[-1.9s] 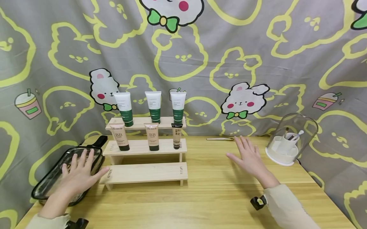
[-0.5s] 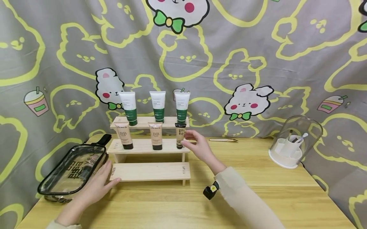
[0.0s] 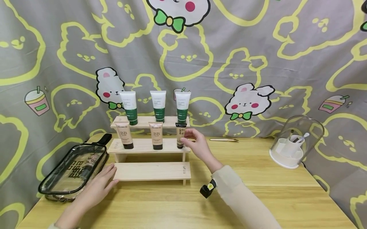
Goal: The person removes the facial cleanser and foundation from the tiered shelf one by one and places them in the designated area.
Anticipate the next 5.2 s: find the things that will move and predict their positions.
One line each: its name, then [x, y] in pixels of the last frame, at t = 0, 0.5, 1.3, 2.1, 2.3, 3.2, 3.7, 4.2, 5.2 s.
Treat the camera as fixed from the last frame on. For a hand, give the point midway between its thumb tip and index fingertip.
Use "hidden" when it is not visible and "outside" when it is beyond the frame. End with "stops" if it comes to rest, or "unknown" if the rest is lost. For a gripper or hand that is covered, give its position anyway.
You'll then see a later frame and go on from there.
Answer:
slim beige and black foundation tube: [181, 136] [181, 136] [195, 137] [211, 151] [211, 153] [210, 158] stops
right hand: [182, 136] [182, 137] [195, 138] [213, 151] [212, 154] [211, 158] [212, 158] [213, 142] [170, 135]

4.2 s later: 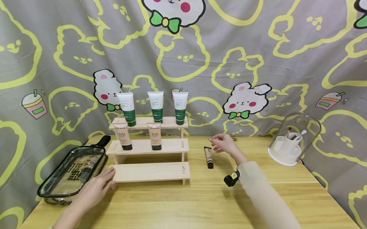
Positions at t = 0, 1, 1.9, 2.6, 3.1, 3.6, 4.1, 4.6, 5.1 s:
pink BB cream tube with black cap: [155, 137] [155, 137] [155, 136] [158, 137] [176, 135] [205, 137] [224, 147] [229, 156] [229, 158]
right hand: [211, 141] [168, 135] [157, 140] [160, 140] [178, 139] [207, 142] [227, 152] [232, 159] [231, 161]

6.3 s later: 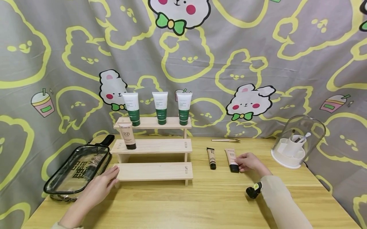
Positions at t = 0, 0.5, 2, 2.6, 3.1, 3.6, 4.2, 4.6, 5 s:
pink BB cream tube with black cap: [127, 136] [127, 136] [127, 136] [128, 136] [127, 136] [133, 136] [154, 137] [180, 137] [205, 137]
right hand: [236, 162] [234, 147] [143, 138] [130, 138] [129, 139] [135, 139] [156, 140] [182, 141] [207, 141]

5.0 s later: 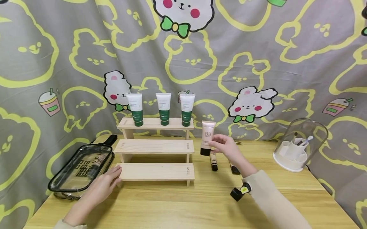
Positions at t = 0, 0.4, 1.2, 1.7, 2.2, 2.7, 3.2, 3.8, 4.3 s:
pink BB cream tube with black cap: [207, 138] [228, 143] [253, 157] [255, 162] [256, 163] [257, 163] stops
right hand: [209, 142] [230, 147] [256, 160] [260, 164] [261, 165] [262, 166] [263, 166] [252, 138] [220, 112]

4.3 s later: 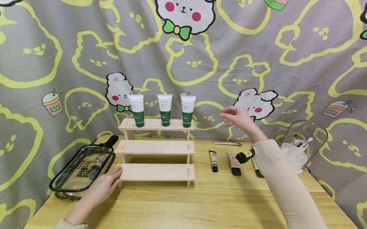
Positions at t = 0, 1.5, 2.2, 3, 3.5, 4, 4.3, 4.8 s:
white and green cleanser tube: [188, 111] [188, 111] [191, 114] [211, 145] [217, 170] [219, 192] [220, 197] [220, 198]
right hand: [221, 114] [191, 106] [195, 109] [215, 140] [221, 164] [223, 186] [224, 190] [225, 193]

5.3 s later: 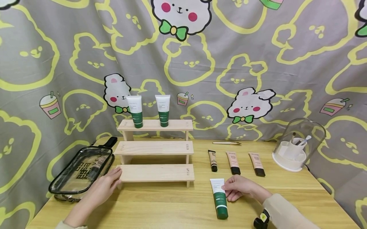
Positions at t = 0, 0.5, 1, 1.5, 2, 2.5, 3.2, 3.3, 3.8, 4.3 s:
right hand: [224, 192] [225, 191] [226, 186] [212, 158] [194, 129] [178, 116] [167, 108] stops

